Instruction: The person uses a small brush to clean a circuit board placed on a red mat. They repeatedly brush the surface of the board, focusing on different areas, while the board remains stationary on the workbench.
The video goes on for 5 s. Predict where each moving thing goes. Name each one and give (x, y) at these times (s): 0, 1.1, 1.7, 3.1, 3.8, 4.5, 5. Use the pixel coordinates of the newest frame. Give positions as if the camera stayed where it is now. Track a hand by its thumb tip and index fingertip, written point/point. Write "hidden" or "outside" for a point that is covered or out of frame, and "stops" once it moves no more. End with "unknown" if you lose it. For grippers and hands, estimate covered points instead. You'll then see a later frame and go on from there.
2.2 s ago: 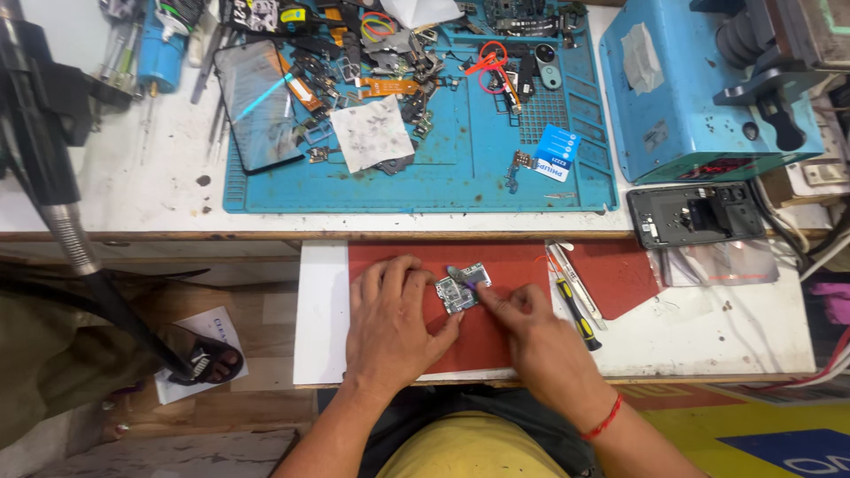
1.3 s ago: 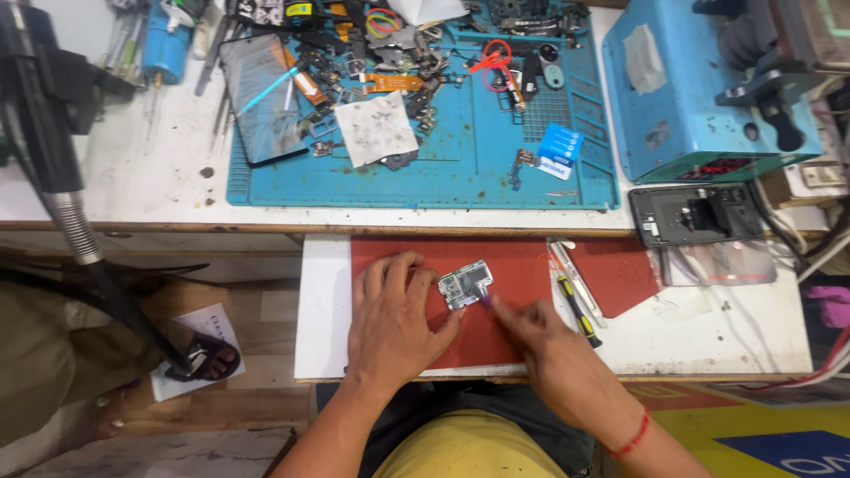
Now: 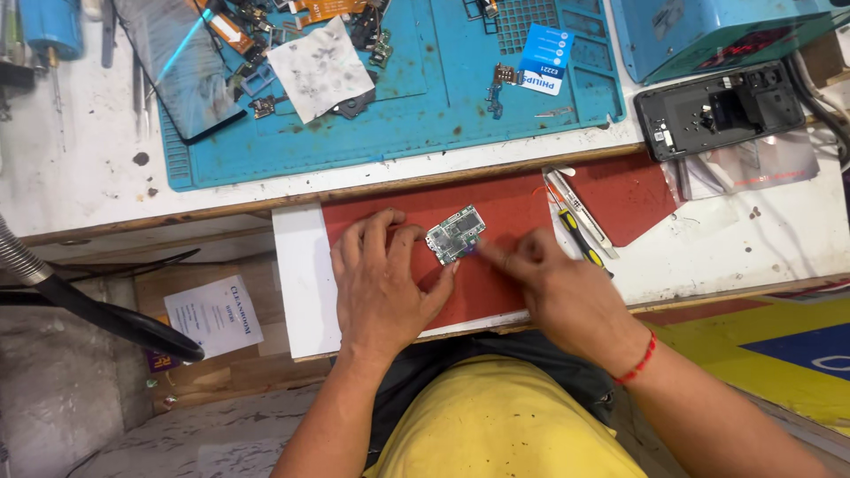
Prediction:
small purple-handled brush: (471, 248) (462, 255) (456, 250) (460, 262) (465, 267) (486, 251) (491, 222)
right hand: (531, 279)/(482, 244) (520, 292)/(472, 252) (513, 288)/(465, 243) (522, 300)/(468, 258) (525, 305)/(477, 263) (534, 300)/(495, 241) (533, 275)/(498, 222)

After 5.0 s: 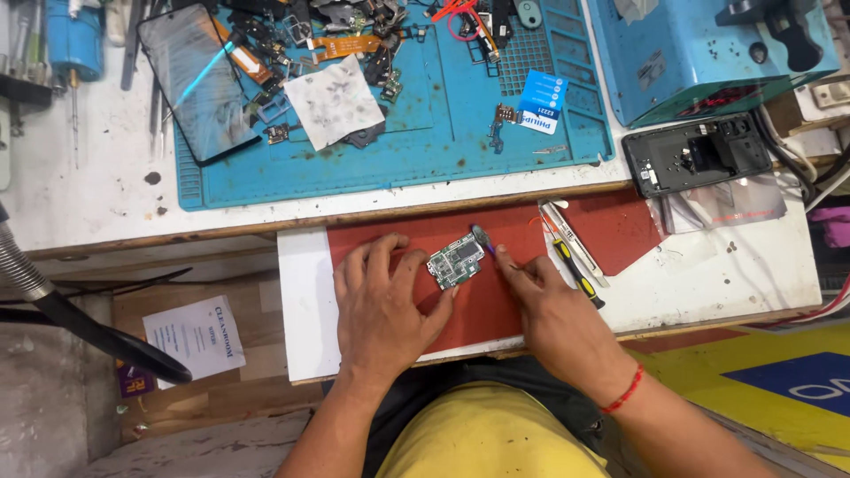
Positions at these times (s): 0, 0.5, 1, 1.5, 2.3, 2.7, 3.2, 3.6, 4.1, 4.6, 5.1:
small purple-handled brush: (491, 248) (473, 269) (459, 273) (465, 270) (483, 267) (476, 284) (460, 281) (483, 251) (475, 248) (473, 257) (475, 248)
right hand: (530, 300)/(498, 249) (521, 310)/(481, 266) (507, 316)/(465, 272) (514, 314)/(474, 272) (536, 307)/(490, 264) (533, 332)/(487, 285) (514, 321)/(469, 281) (525, 289)/(496, 251) (523, 287)/(489, 248) (516, 292)/(483, 256) (518, 285)/(487, 246)

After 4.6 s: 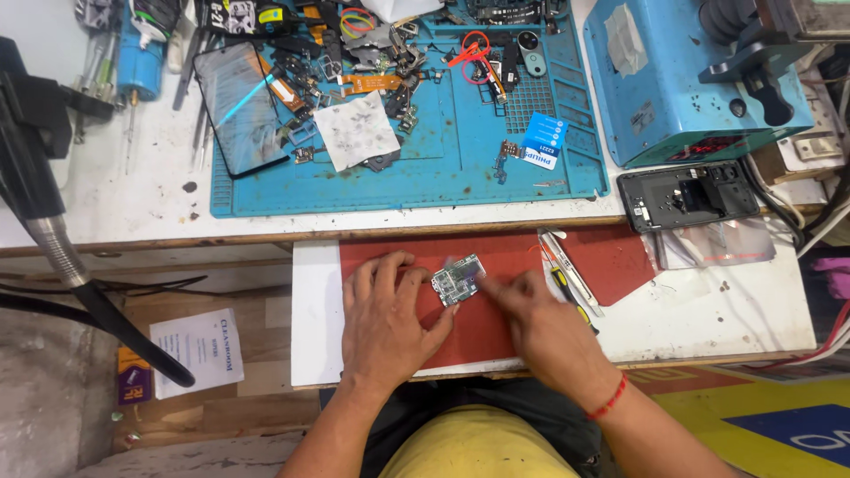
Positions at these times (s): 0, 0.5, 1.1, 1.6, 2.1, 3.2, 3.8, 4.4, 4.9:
small purple-handled brush: (473, 276) (475, 268) (459, 297) (466, 297) (473, 290) (474, 273) (471, 299) (486, 284) (470, 291)
right hand: (512, 313)/(483, 276) (514, 306)/(487, 267) (507, 337)/(467, 297) (516, 340)/(479, 294) (516, 333)/(478, 286) (511, 315)/(482, 276) (525, 340)/(479, 294) (521, 325)/(493, 280) (521, 329)/(482, 291)

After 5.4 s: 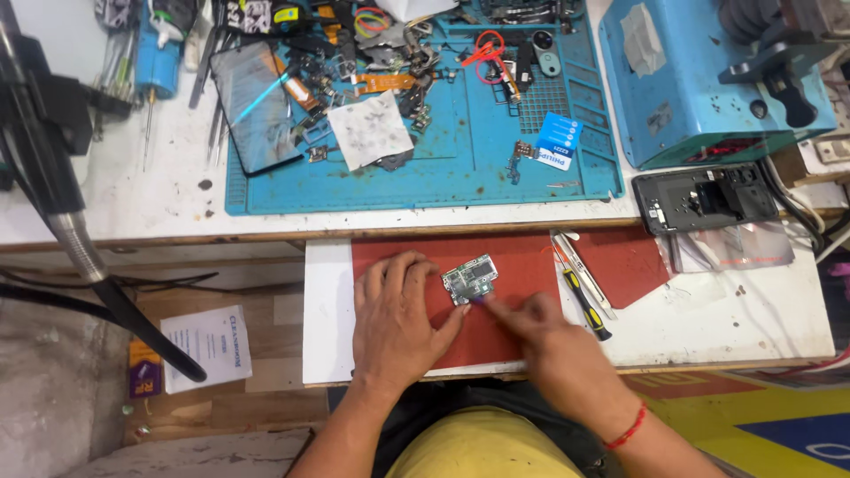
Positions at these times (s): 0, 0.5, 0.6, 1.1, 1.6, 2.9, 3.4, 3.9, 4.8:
small purple-handled brush: (478, 300) (483, 306) (463, 285) (492, 269) (494, 269) (478, 292) (476, 292) (500, 283) (502, 283)
left hand: (464, 308)/(433, 266) (460, 311)/(433, 272) (460, 311)/(434, 271) (461, 309)/(440, 272) (460, 309)/(442, 272) (466, 316)/(438, 276) (466, 315)/(436, 278) (464, 304)/(445, 272) (465, 296)/(444, 251)
right hand: (530, 334)/(485, 294) (532, 346)/(492, 302) (509, 329)/(474, 284) (537, 309)/(504, 270) (535, 305)/(506, 268) (525, 334)/(486, 288) (518, 336)/(486, 294) (547, 327)/(506, 280) (548, 325)/(510, 283)

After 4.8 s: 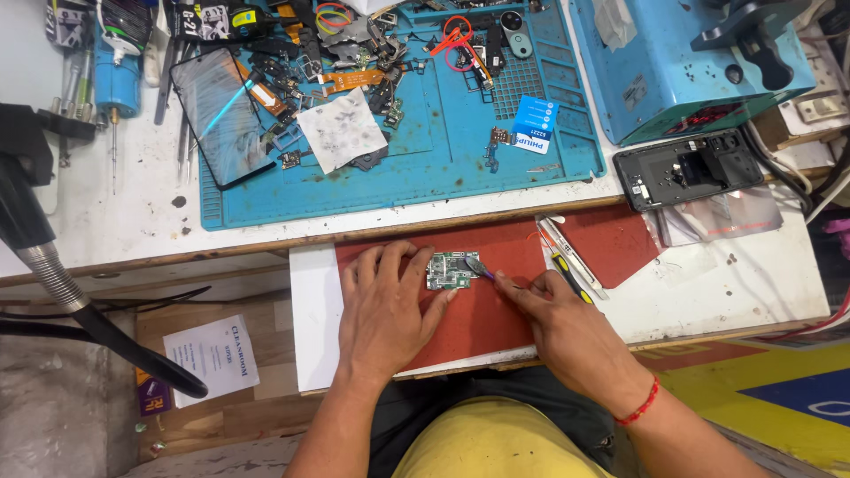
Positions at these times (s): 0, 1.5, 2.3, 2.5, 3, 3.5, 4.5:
small purple-handled brush: (489, 276) (442, 279) (408, 292) (436, 313) (427, 315) (419, 298) (440, 317)
left hand: (452, 293)/(427, 249) (447, 306)/(458, 301) (391, 326)/(394, 302) (412, 346)/(423, 314) (407, 355)/(418, 320) (409, 329)/(408, 311) (421, 357)/(424, 323)
right hand: (537, 315)/(497, 275) (478, 337)/(472, 311) (480, 290)/(463, 258) (478, 290)/(464, 257) (483, 289)/(466, 259) (481, 293)/(469, 265) (476, 285)/(464, 257)

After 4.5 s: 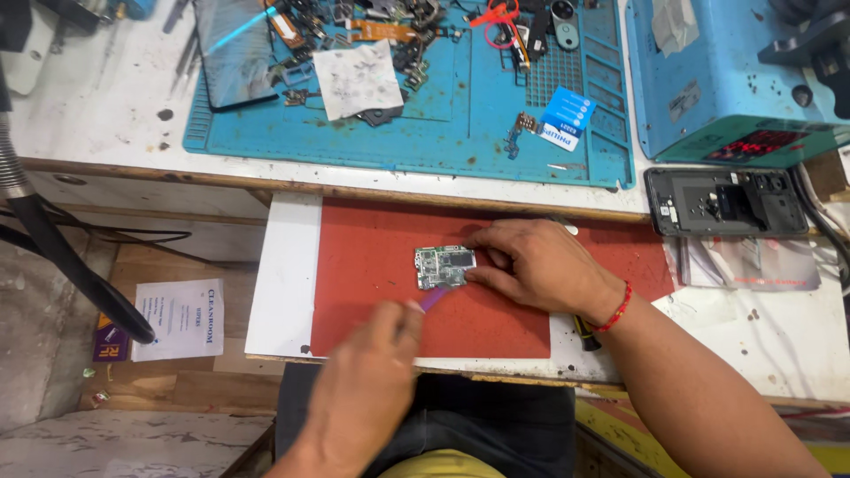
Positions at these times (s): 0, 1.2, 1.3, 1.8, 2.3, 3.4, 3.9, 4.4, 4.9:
small purple-handled brush: (429, 301) (406, 282) (422, 295) (416, 288) (403, 281) (414, 284) (406, 279) stops
left hand: (400, 341)/(410, 305) (383, 315)/(391, 291) (397, 325)/(409, 299) (391, 321)/(403, 293) (381, 315)/(386, 292) (394, 316)/(398, 301) (379, 316)/(384, 292) (373, 317)/(380, 292) (381, 312)/(381, 295)
right hand: (476, 275)/(468, 243) (466, 288)/(456, 244) (466, 286)/(455, 241) (468, 289)/(452, 242) (470, 287)/(452, 243) (470, 285)/(454, 251) (471, 289)/(465, 263) stops

